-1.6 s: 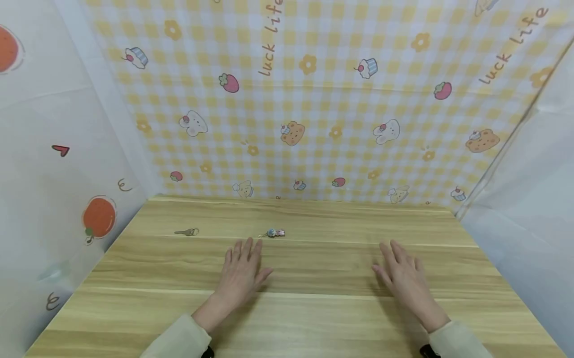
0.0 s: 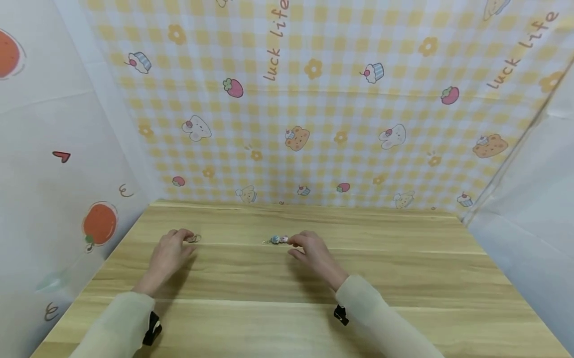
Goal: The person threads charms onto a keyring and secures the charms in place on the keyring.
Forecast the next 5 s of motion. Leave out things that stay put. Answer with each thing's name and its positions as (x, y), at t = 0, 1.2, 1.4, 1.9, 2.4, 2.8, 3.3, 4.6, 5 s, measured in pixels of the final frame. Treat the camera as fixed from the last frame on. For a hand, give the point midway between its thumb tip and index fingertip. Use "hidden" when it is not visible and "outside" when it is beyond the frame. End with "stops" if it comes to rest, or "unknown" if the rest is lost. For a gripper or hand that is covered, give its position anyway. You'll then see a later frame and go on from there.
metal key on a keyring: (193, 239) (197, 238) (197, 239) (199, 242) (223, 243) (255, 253) (288, 263) (295, 269) (294, 270)
small blue and pink charm with a clasp: (278, 240) (269, 241) hidden hidden hidden hidden (309, 260) (315, 267) (313, 267)
left hand: (187, 244) (194, 240) (194, 242) (195, 245) (218, 244) (248, 250) (281, 263) (288, 267) (287, 268)
right hand: (284, 250) (261, 244) (261, 246) (263, 248) (265, 253) (268, 252) (290, 258) (295, 262) (295, 264)

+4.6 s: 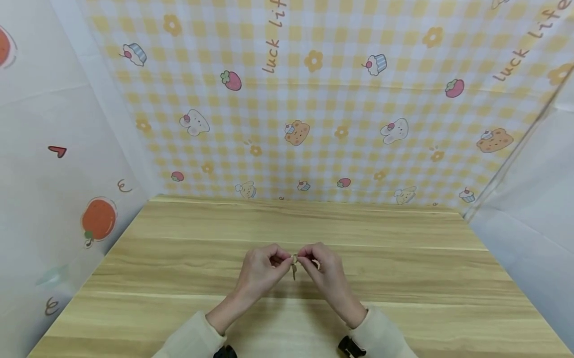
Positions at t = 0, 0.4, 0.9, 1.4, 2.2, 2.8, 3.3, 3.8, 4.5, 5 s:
metal key on a keyring: (294, 266) (293, 268) (293, 268) (294, 269) (296, 268) (298, 263) (302, 269) (304, 260) (308, 264) (305, 268)
small blue and pink charm with a clasp: (315, 265) (313, 265) (313, 276) (313, 282) (312, 281) (314, 278) (319, 280) (317, 272) (327, 277) (328, 275)
left hand: (287, 264) (287, 265) (286, 266) (287, 265) (288, 266) (291, 258) (300, 261) (301, 257) (303, 259) (304, 262)
right hand: (295, 259) (294, 262) (295, 264) (295, 264) (297, 266) (299, 261) (307, 263) stops

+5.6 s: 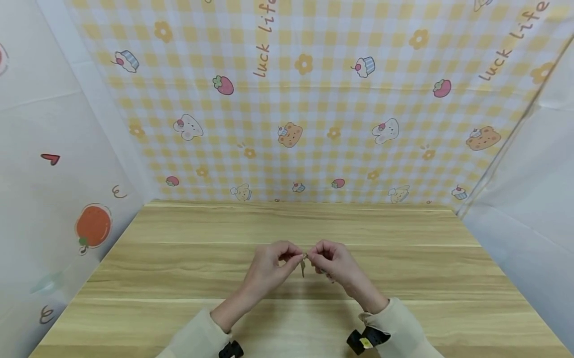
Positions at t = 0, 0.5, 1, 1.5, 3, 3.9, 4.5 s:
small blue and pink charm with a clasp: (325, 273) (326, 268) (327, 262) stops

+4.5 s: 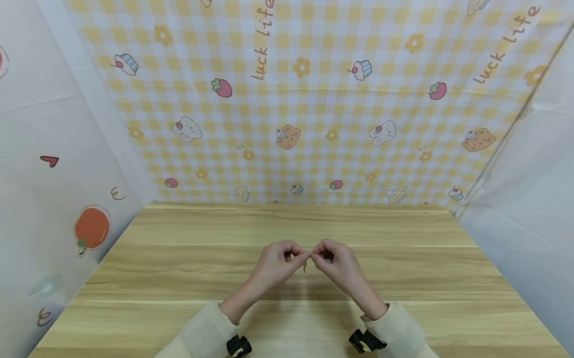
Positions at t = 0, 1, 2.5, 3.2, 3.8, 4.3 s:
metal key on a keyring: (305, 264) (305, 265) (306, 265) (303, 261) (297, 262) (296, 279)
small blue and pink charm with a clasp: (327, 261) (327, 261) (328, 260) (324, 265) (321, 269) (321, 279)
left hand: (303, 260) (303, 260) (302, 261) (298, 255) (294, 260) (292, 277)
right hand: (309, 259) (309, 259) (307, 258) (308, 271) (315, 274) (317, 282)

